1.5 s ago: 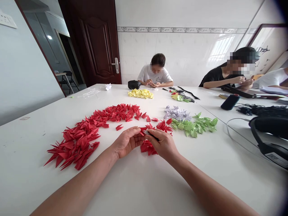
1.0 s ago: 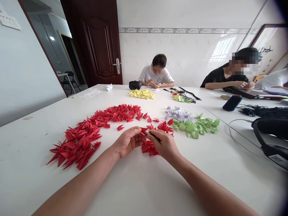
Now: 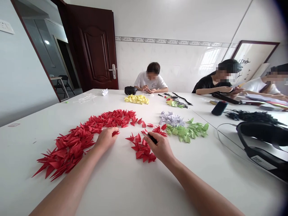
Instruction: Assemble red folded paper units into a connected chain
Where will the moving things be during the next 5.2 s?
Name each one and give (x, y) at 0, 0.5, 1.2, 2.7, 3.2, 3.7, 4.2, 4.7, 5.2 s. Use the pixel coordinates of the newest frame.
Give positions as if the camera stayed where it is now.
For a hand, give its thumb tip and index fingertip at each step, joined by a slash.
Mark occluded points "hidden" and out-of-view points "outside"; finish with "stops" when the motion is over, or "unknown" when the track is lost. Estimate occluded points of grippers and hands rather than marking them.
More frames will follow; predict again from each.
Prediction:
black thread snips: (152, 138) (150, 139) (147, 143) (148, 141) (149, 141) (148, 141) (126, 161) (131, 153) (147, 143)
red folded paper unit: (116, 133) (132, 138) (136, 139) (135, 140) (129, 152) (129, 152) hidden hidden hidden
red folded paper unit: hidden hidden hidden hidden hidden (110, 129) (110, 128) (116, 129) (123, 131)
left hand: (120, 134)/(121, 130) (137, 140)/(134, 131) (137, 142)/(137, 136) (134, 141)/(136, 135) (117, 129)/(117, 126) (113, 129)/(113, 128) (113, 127)/(114, 128) (113, 127)/(114, 128) (121, 134)/(121, 135)
right hand: (146, 137)/(147, 139) (144, 138)/(144, 139) (142, 142)/(141, 144) (144, 139)/(143, 140) (145, 140)/(143, 141) (144, 141)/(143, 142) (125, 170)/(129, 163) (129, 159)/(131, 153) (142, 144)/(139, 135)

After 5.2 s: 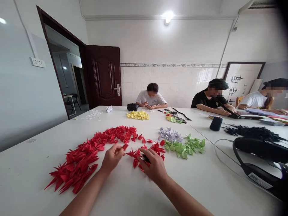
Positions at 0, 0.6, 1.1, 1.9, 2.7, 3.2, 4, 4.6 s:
red folded paper unit: (125, 146) (136, 153) stops
left hand: (123, 149)/(123, 150) (136, 158)/(135, 162) (137, 156)/(137, 150) (134, 154)/(133, 153) (135, 151)/(134, 156) (134, 153)/(135, 152) stops
right hand: (140, 158)/(138, 150) (145, 161)/(138, 152) (140, 156)/(139, 154) (139, 156)/(137, 154) (137, 161)/(132, 159) (140, 156)/(136, 159) (141, 156)/(138, 159) (142, 154)/(140, 153)

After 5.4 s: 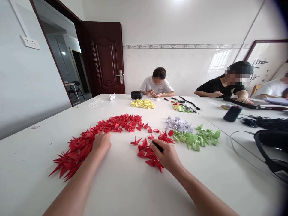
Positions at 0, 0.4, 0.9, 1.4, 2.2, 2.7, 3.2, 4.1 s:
black thread snips: (158, 146) (156, 147) (151, 152) (151, 151) (151, 151) (152, 151) (152, 151) (161, 143)
red folded paper unit: hidden (118, 136) (140, 147) (142, 149) (142, 144) (144, 145) (143, 145) (139, 140)
left hand: (106, 141)/(111, 134) (120, 137)/(122, 130) (139, 144)/(140, 142) (142, 147)/(143, 143) (142, 146)/(143, 142) (143, 146)/(143, 142) (143, 146)/(143, 142) (139, 143)/(137, 140)
right hand: (152, 145)/(150, 142) (150, 146)/(149, 142) (147, 152)/(144, 148) (147, 152)/(144, 147) (148, 149)/(143, 148) (149, 148)/(144, 147) (149, 149)/(144, 148) (155, 142)/(154, 140)

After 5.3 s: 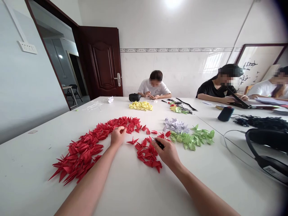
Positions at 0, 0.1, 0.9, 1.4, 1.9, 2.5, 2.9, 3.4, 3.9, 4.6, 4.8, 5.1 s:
black thread snips: (159, 143) (159, 144) (150, 150) (150, 150) (150, 150) (153, 148) stops
red folded paper unit: (122, 131) (119, 132) (141, 143) (141, 142) (142, 143) (136, 142) hidden hidden hidden hidden hidden hidden
left hand: (126, 129)/(125, 129) (124, 129)/(123, 129) (141, 143)/(140, 144) (141, 143)/(140, 144) (141, 144)/(140, 144) (135, 141)/(135, 139) (137, 147)/(140, 141) (140, 150)/(145, 143) (144, 152)/(146, 148) (142, 147)/(142, 142) stops
right hand: (154, 142)/(153, 142) (153, 143)/(152, 142) (147, 149)/(144, 146) (148, 149)/(145, 147) (148, 149)/(145, 148) (149, 147)/(147, 144) (150, 146)/(148, 144) (150, 146)/(149, 144) (149, 147)/(147, 145) stops

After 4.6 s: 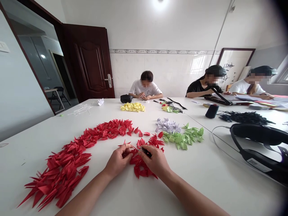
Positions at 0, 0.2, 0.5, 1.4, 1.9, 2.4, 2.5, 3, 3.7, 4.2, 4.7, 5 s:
black thread snips: (146, 152) (146, 152) (146, 152) (146, 153) (145, 153) (145, 153) (146, 153) (150, 146) (151, 144) (150, 147) (146, 150) (146, 149)
red folded paper unit: hidden hidden hidden hidden hidden hidden hidden hidden (138, 128) (127, 141) (136, 145) (137, 145)
left hand: (134, 153)/(134, 147) (134, 153)/(135, 148) (135, 155)/(136, 148) (134, 157)/(136, 148) (134, 157)/(136, 149) (135, 155)/(136, 147) (134, 152)/(134, 146) (135, 133)/(137, 131) (137, 126)/(138, 126) (131, 141)/(130, 139) (133, 148)/(137, 149) (134, 148)/(137, 149)
right hand: (141, 151)/(140, 149) (141, 152)/(139, 149) (140, 152)/(139, 150) (140, 152)/(139, 149) (140, 152)/(139, 150) (140, 153)/(138, 150) (140, 153)/(139, 150) (144, 146)/(143, 141) (145, 143)/(145, 138) (144, 147)/(143, 143) (141, 149)/(139, 147) (142, 148)/(140, 147)

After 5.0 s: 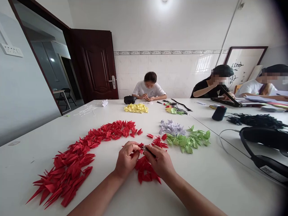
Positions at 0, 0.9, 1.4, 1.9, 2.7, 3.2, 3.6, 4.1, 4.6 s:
left hand: (137, 151)/(140, 152) (137, 151)/(141, 150) (137, 149)/(139, 148) (137, 149)/(137, 143) (136, 147)/(136, 142) (139, 151)/(141, 148) stops

